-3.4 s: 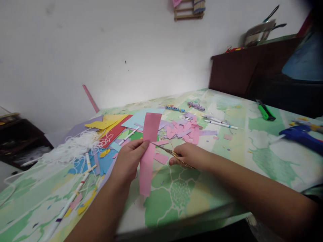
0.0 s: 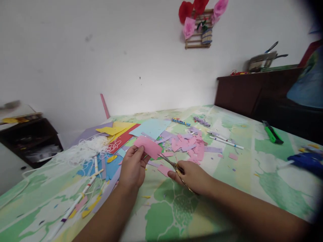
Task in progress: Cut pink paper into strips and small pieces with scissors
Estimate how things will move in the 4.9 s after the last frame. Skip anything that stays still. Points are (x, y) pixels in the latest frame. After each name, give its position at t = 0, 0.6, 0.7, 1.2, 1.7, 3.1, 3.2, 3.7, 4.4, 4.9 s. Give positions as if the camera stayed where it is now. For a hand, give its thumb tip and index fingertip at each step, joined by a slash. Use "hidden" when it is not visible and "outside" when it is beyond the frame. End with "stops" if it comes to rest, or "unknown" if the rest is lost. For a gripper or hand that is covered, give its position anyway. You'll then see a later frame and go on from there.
gold-handled scissors: (175, 167) (175, 169) (174, 168) (175, 170) (174, 169) (175, 172) (175, 170) (175, 173) stops
pink paper strip: (149, 147) (154, 149) (153, 149) (155, 150) (156, 150) (157, 153) (159, 153) (163, 156) stops
left hand: (144, 146)/(143, 144) (150, 148)/(151, 146) (150, 148)/(152, 147) (150, 148)/(151, 146) (150, 148)/(150, 148) (154, 152)/(154, 152) (157, 155)/(157, 155) (163, 159)/(164, 159) stops
right hand: (169, 174)/(179, 177) (169, 175)/(179, 177) (168, 175)/(178, 177) (168, 177)/(179, 179) (168, 177)/(178, 180) (169, 177)/(177, 183) (170, 176)/(177, 182) (166, 179)/(164, 176) (165, 181)/(170, 183) (163, 183)/(171, 183)

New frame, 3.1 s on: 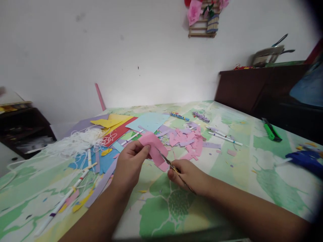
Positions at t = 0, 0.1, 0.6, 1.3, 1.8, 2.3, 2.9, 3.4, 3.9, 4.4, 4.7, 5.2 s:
gold-handled scissors: (172, 167) (172, 165) (172, 168) (171, 168) (170, 169) (171, 169) (180, 157) (177, 153) (175, 159) stops
pink paper strip: (154, 148) (156, 147) (160, 151) (160, 153) (159, 151) (159, 154) (155, 158) (158, 162) (153, 166) (156, 165) (157, 157) (156, 166)
left hand: (150, 146)/(150, 146) (154, 149)/(154, 149) (160, 154)/(161, 154) (159, 154)/(161, 155) (158, 153)/(159, 154) (157, 154)/(158, 154) (153, 149)/(153, 148) (163, 152)/(163, 155) (161, 152)/(162, 152) (164, 156)/(164, 164) (164, 157)/(163, 166) (164, 157)/(164, 164)
right hand: (166, 173)/(175, 178) (167, 172)/(174, 177) (163, 175)/(161, 171) (161, 176)/(167, 178) (160, 178)/(168, 178) (160, 181)/(166, 178) (171, 164)/(176, 166) (171, 159)/(178, 161) (169, 169)/(178, 167) (168, 172)/(178, 168) stops

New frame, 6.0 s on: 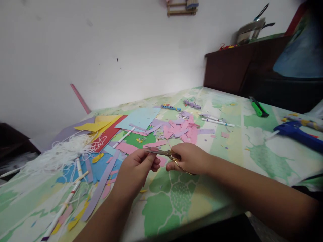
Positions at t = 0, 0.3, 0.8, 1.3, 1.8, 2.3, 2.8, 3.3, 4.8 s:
pink paper strip: (151, 155) (150, 169) (150, 168) (150, 167) (153, 154) (153, 163) (153, 159) (151, 161) (154, 166)
left hand: (157, 153)/(159, 158) (157, 155)/(160, 160) (159, 155)/(161, 161) (158, 157)/(160, 162) (157, 156)/(159, 165) (157, 157)/(160, 165) (159, 156)/(160, 164) stops

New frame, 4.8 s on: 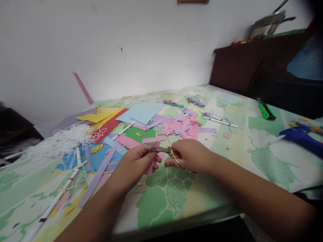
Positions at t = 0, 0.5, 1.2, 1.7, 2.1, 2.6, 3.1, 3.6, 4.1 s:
pink paper strip: (151, 161) (150, 162) (154, 145) (154, 149) (153, 152) (155, 145) (153, 143) (154, 141) (154, 140)

